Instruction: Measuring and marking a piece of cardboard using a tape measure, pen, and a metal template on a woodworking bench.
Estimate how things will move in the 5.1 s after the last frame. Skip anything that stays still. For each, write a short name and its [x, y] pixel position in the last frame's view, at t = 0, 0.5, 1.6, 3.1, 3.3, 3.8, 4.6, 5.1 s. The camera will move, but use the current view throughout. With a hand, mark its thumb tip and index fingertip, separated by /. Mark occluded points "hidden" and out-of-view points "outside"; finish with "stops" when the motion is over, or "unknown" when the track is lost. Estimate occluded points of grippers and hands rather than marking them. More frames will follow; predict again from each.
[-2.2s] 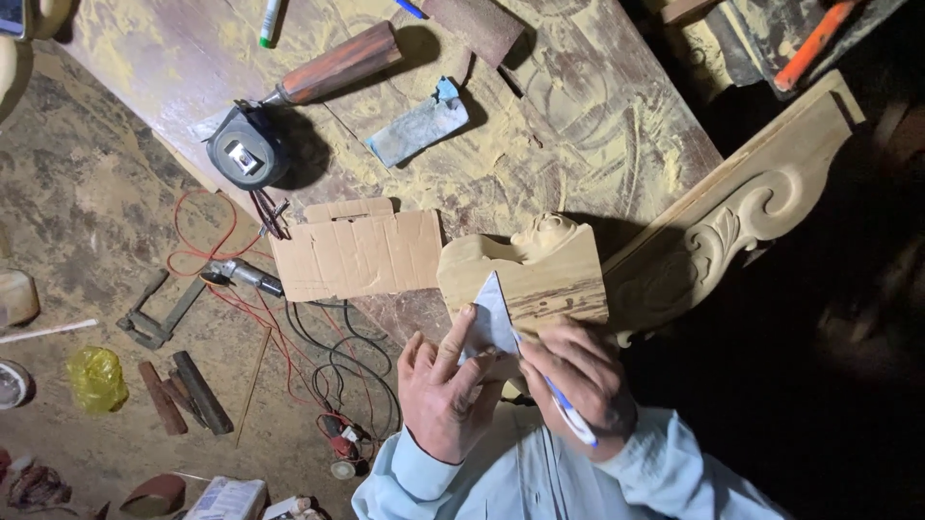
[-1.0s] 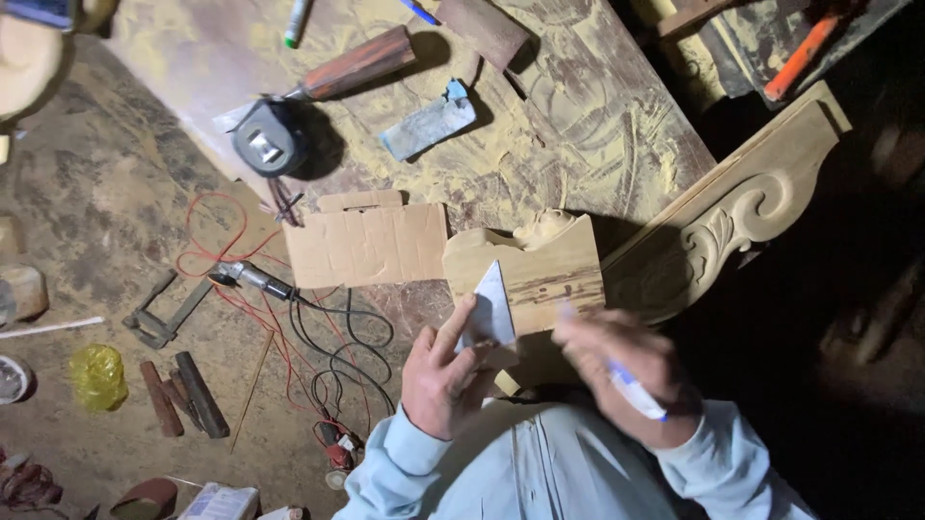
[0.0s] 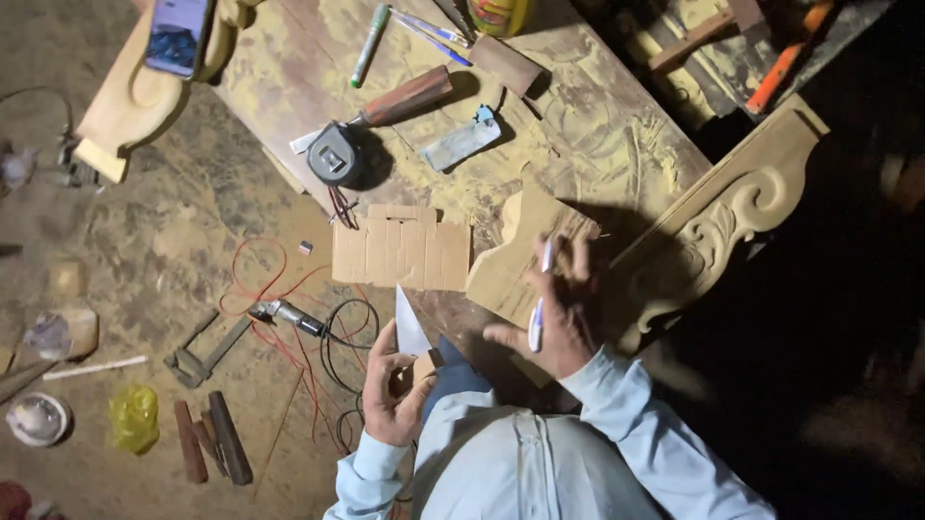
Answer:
blue and white ballpoint pen: [542, 296] [570, 284] [623, 276] stops
triangular metal square with wooden base: [412, 337] [458, 320] [532, 278] [552, 272] stops
carved wooden block: [529, 253] [542, 242] [556, 250] [553, 244] [556, 244] stops
left hand: [433, 376]/[415, 362] [461, 362]/[447, 343] [513, 310]/[514, 292] [529, 291]/[535, 292] stops
right hand: [493, 321]/[527, 266] [521, 305]/[552, 277] [573, 262]/[609, 268] [565, 258]/[604, 261] stops

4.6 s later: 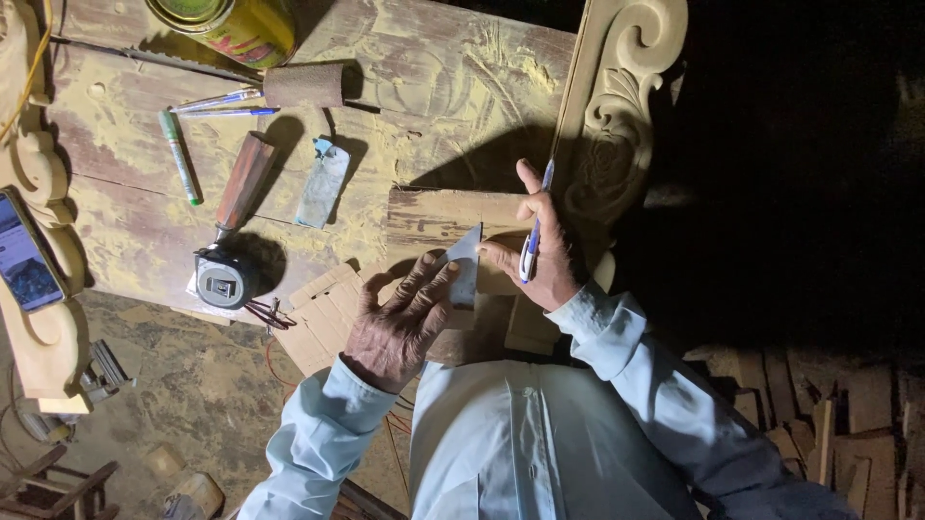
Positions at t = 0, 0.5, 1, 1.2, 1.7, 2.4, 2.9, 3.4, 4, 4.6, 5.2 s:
blue and white ballpoint pen: [536, 224] [536, 225] [546, 229] [566, 288] [513, 310] [507, 345] [515, 243] [530, 264] [495, 260] [607, 300] [602, 377]
triangular metal square with wooden base: [462, 272] [461, 273] [462, 272] [463, 272] [462, 272] [463, 272] [354, 340] [395, 360] [359, 217] stops
carved wooden block: [460, 234] [458, 236] [460, 234] [460, 234] [460, 234] [460, 234] [456, 238] [460, 229] [449, 222] [475, 211] [475, 211]
tape measure: [223, 280] [223, 280] [223, 280] [223, 280] [223, 280] [223, 280] [223, 280] [223, 280] [223, 280] [232, 376] [471, 444]
left hand: [445, 310]/[449, 307] [444, 310]/[450, 306] [444, 308]/[451, 305] [444, 307]/[451, 305] [444, 308]/[448, 308] [445, 310]/[451, 306] [380, 383]/[366, 363] [388, 390]/[383, 389] [328, 263]/[303, 248] [271, 382]/[216, 351] [478, 462]/[467, 419]
right hand: [475, 244]/[516, 224] [474, 245]/[516, 223] [504, 227]/[524, 217] [529, 259]/[525, 233] [492, 292]/[483, 272] [480, 330]/[476, 318] [498, 308]/[499, 248] [487, 305]/[509, 260] [463, 301]/[478, 268] [548, 306]/[574, 300] [561, 381]/[591, 380]

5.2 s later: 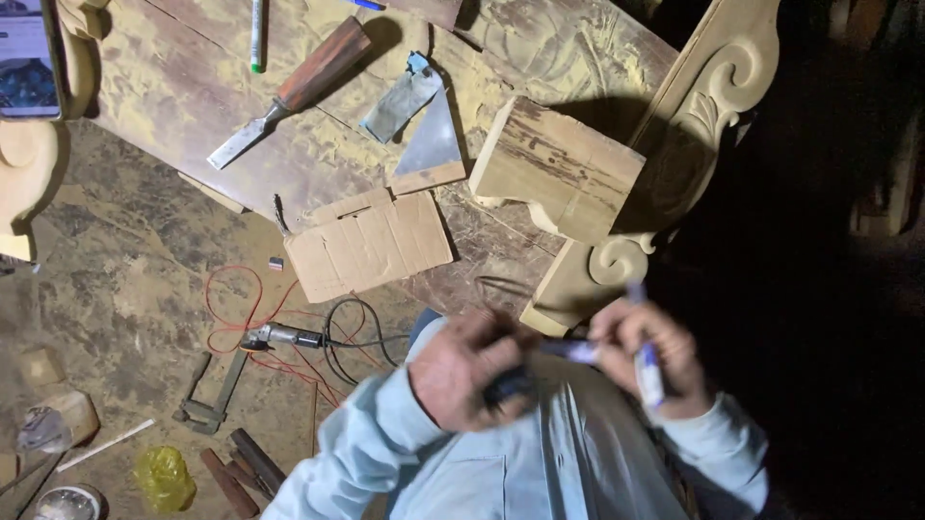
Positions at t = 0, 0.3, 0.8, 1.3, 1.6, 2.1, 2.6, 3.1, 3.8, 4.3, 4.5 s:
blue and white ballpoint pen: [645, 351] [701, 260] [643, 239] [647, 240] [654, 243] [652, 244] [621, 329] [468, 278] [463, 278] [478, 274] [495, 277]
tape measure: [506, 383] [371, 217] [356, 112] [358, 112] [362, 105] [362, 107] [372, 313] [381, 388] [329, 375] [314, 337] [352, 355]
flat piece of cardboard: [369, 244] [369, 244] [369, 244] [369, 244] [369, 244] [369, 244] [369, 244] [369, 244] [381, 299] [415, 257] [432, 264]
left hand: [528, 393]/[527, 350] [395, 237]/[403, 206] [371, 143]/[407, 103] [366, 143]/[401, 108] [369, 141]/[410, 104] [374, 141]/[405, 110] [384, 315]/[404, 279] [382, 361]/[381, 364] [328, 337]/[324, 337] [316, 294]/[316, 308] [366, 319]/[361, 337]
right hand: [599, 349]/[634, 352] [654, 237]/[688, 252] [611, 218]/[643, 239] [610, 221]/[645, 242] [616, 222]/[646, 242] [614, 221]/[632, 242] [572, 309]/[597, 323] [447, 279]/[465, 285] [429, 286]/[448, 282] [455, 266]/[477, 279] [467, 274]/[490, 287]

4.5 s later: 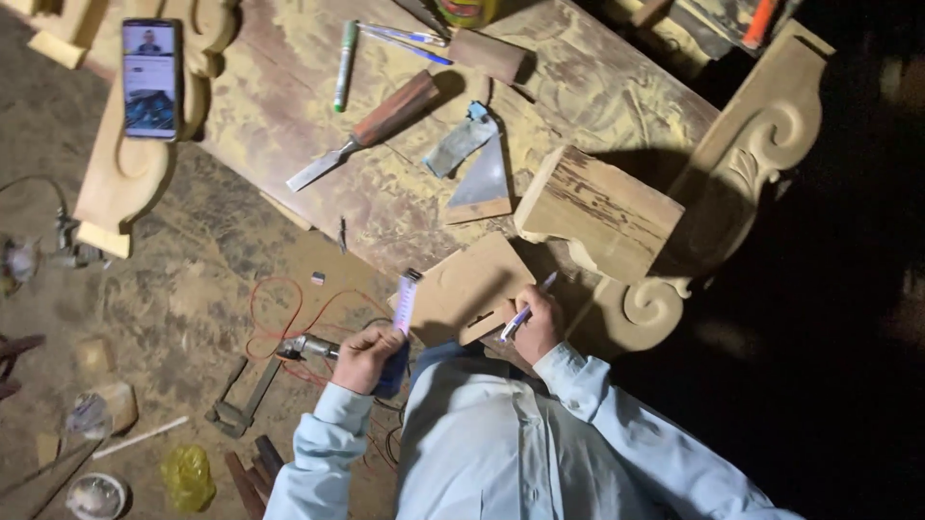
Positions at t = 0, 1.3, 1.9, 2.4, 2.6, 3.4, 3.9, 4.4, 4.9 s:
blue and white ballpoint pen: [528, 308] [536, 319] [537, 315] [561, 323] [555, 292] [531, 273] stops
tape measure: [389, 368] [450, 295] [397, 309] stops
flat piece of cardboard: [470, 290] [490, 293] [468, 296] stops
left hand: [405, 335]/[399, 352] [471, 284]/[465, 290] [418, 296]/[410, 301] [418, 292]/[407, 306] [421, 291]/[402, 307] [417, 284]/[402, 307] [424, 292]/[407, 309] [424, 290]/[409, 306] [420, 281]/[408, 308]
right hand: [502, 302]/[523, 316] [524, 318]/[529, 319] [520, 310]/[525, 313] [532, 301]/[533, 296] [529, 280]/[520, 271] [512, 269]/[506, 269] stops

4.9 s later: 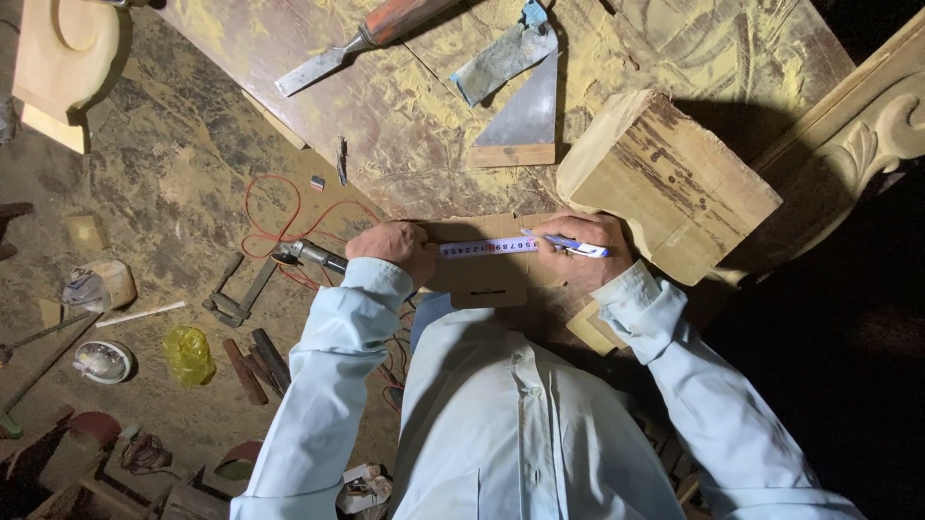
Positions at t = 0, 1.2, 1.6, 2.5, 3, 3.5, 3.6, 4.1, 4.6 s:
blue and white ballpoint pen: [568, 243] [569, 245] [568, 245] [597, 261] [596, 289] [587, 279] [588, 281] [566, 284] [543, 304]
tape measure: [410, 257] [412, 257] [413, 256] [373, 373] [422, 174] [414, 162] stops
left hand: [432, 233]/[416, 261] [443, 242]/[411, 257] [444, 241]/[409, 260] [383, 339]/[389, 341] [455, 169]/[442, 170] [444, 208]/[417, 177] [422, 251]/[387, 228] [446, 322]/[435, 324] [438, 287]/[425, 291]
right hand: [543, 232]/[536, 232] [544, 232]/[536, 234] [543, 233]/[536, 236] [573, 252]/[556, 235] [577, 270]/[573, 257] [564, 271]/[571, 265] [564, 269]/[570, 262] [541, 281]/[549, 273] [522, 304]/[533, 299]

